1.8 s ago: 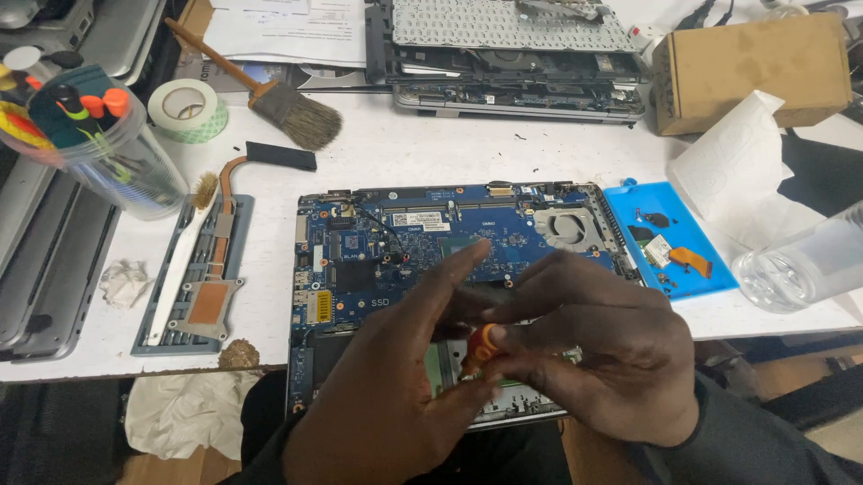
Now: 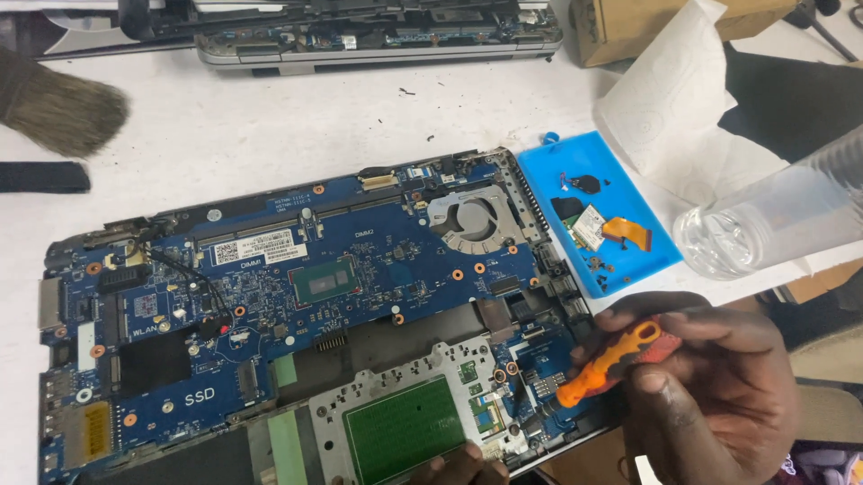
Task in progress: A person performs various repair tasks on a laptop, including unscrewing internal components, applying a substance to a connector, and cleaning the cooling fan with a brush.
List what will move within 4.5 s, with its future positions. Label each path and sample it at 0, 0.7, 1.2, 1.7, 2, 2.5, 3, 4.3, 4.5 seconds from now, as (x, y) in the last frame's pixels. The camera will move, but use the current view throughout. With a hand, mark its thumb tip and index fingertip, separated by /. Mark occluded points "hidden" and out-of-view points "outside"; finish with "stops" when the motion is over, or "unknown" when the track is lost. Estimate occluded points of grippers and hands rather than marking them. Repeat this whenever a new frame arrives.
orange and red screwdriver: (610, 364) (608, 378) (607, 385) (608, 384) (602, 379) (611, 379) (607, 389) outside outside
right hand: (654, 370)/(680, 331) (651, 394)/(681, 346) (647, 405)/(681, 356) (650, 405)/(686, 359) (638, 402)/(673, 359) (652, 399)/(684, 356) (641, 407)/(670, 364) outside outside

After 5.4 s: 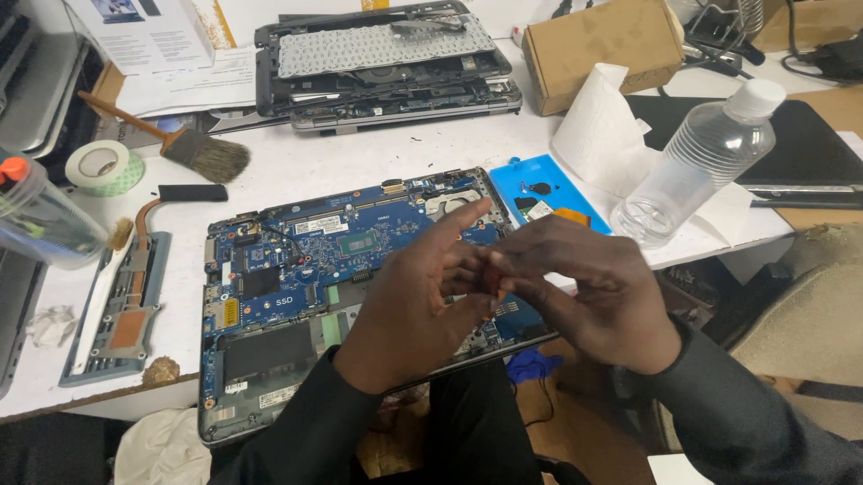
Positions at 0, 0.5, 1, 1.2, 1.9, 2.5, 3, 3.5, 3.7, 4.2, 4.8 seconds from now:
orange and red screwdriver: (491, 278) (486, 283) (508, 284) (575, 253) (532, 295) (529, 295) (521, 291) (517, 293) stops
left hand: (496, 297)/(491, 200) (506, 300)/(508, 232) (460, 317)/(464, 286) (460, 314)/(469, 288) (467, 299)/(475, 309) (460, 303)/(464, 312) (450, 296)/(451, 325) (449, 305)/(453, 318) (455, 310)/(466, 311) (452, 304)/(462, 307) (453, 305)/(449, 316)
right hand: (509, 288)/(498, 270) (484, 315)/(503, 289) (507, 301)/(525, 267) (568, 258)/(572, 220) (509, 303)/(497, 286) (506, 306)/(493, 286) (493, 308)/(492, 296) (497, 309)/(485, 297) (494, 309)/(486, 295) (494, 312)/(486, 300) (499, 307)/(482, 285)

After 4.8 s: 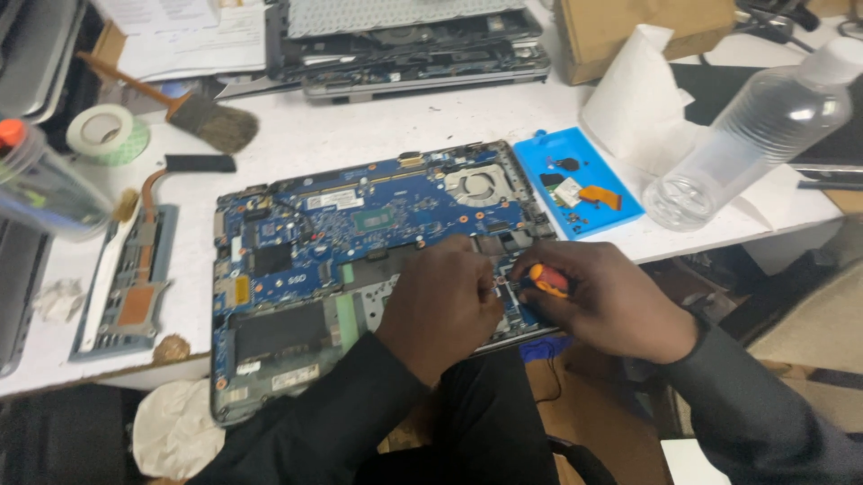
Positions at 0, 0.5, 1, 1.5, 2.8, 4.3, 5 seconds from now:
left hand: (478, 289)/(474, 300) (490, 290)/(478, 301) (489, 288)/(500, 285) (487, 293)/(494, 303) (493, 295)/(519, 214) (484, 297)/(509, 277) (481, 294)/(508, 272)
right hand: (529, 293)/(511, 269) (534, 292)/(519, 271) (531, 292)/(519, 283) (528, 295)/(518, 280) (536, 308)/(504, 289) stops

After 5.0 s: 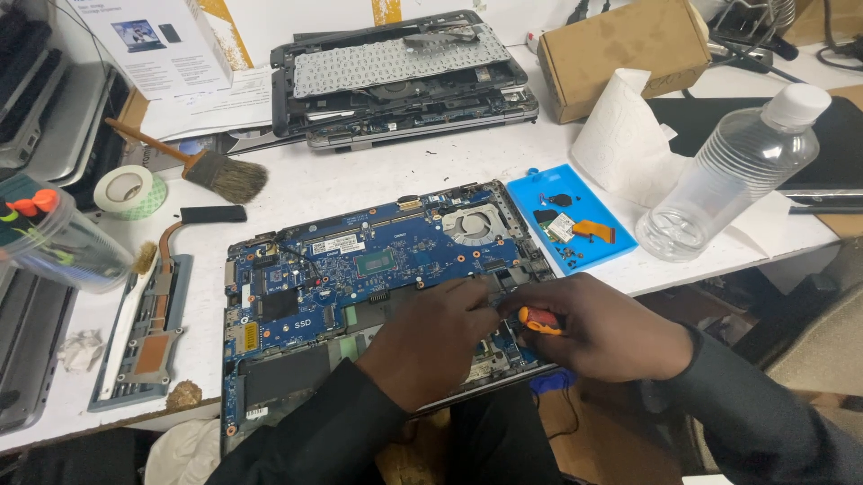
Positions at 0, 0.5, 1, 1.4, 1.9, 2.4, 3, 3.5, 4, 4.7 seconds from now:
left hand: (480, 330)/(505, 308) (482, 326)/(493, 322) (486, 323)/(473, 346) (488, 327)/(477, 348) (496, 338)/(500, 313) (486, 328)/(506, 322) (482, 334)/(509, 310) (480, 330)/(509, 306) (488, 329)/(500, 308) (480, 318)/(481, 340)
right hand: (524, 335)/(500, 320) (521, 336)/(507, 332) (526, 334)/(504, 331) (524, 334)/(507, 332) (524, 337)/(507, 331) (529, 336)/(509, 333) (518, 339)/(510, 333) (519, 339)/(517, 338) (519, 338)/(509, 332) (520, 339)/(499, 332)

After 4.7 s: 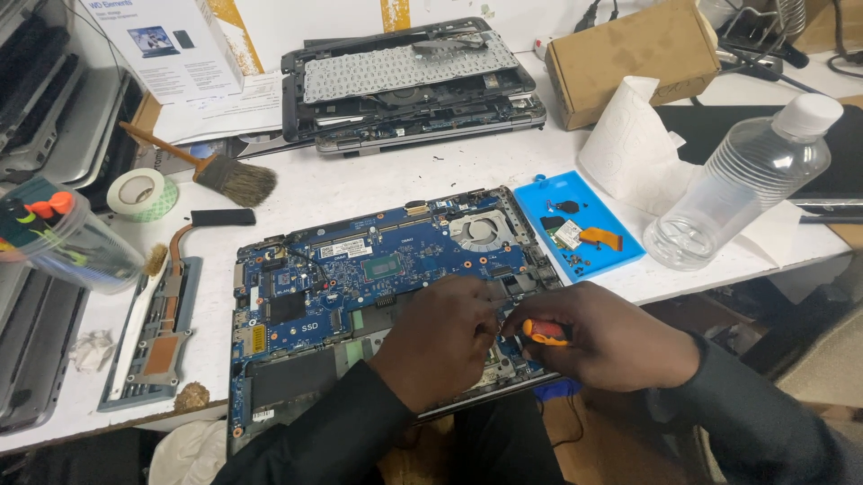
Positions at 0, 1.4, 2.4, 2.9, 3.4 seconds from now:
orange and red screwdriver: (545, 331) (550, 348) (604, 362) (634, 369) (614, 368)
opened laptop with blue motherboard: (391, 317) (391, 317) (391, 317) (399, 322) (418, 318)
left hand: (486, 324)/(487, 346) (472, 338)/(489, 329) (447, 463)/(428, 368) unknown
right hand: (527, 346)/(505, 338) (566, 371)/(515, 337) unknown

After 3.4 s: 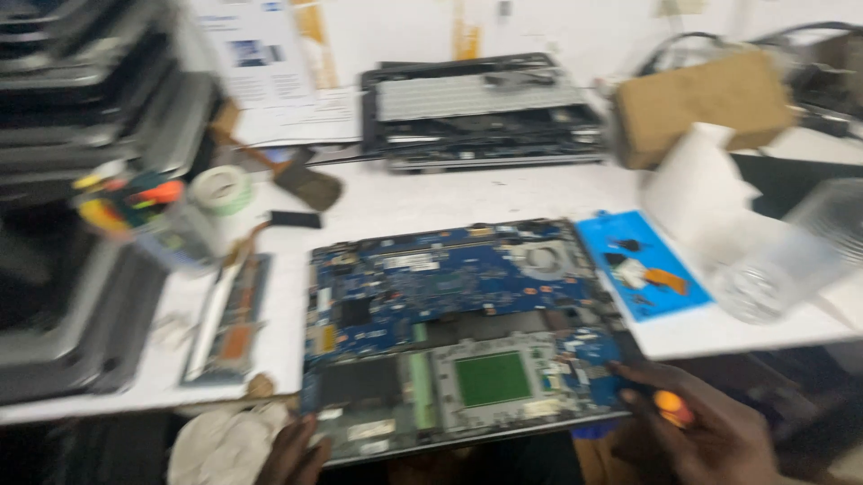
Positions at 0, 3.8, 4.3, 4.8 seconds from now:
orange and red screwdriver: (672, 407) (664, 250) (669, 251) (711, 244)
opened laptop with blue motherboard: (461, 334) (453, 355) stops
orange ribbon cable: (666, 280) hidden hidden (662, 260)
right hand: (623, 399)/(617, 370) (675, 271)/(656, 241) (670, 266)/(660, 246) (657, 262)/(654, 249)

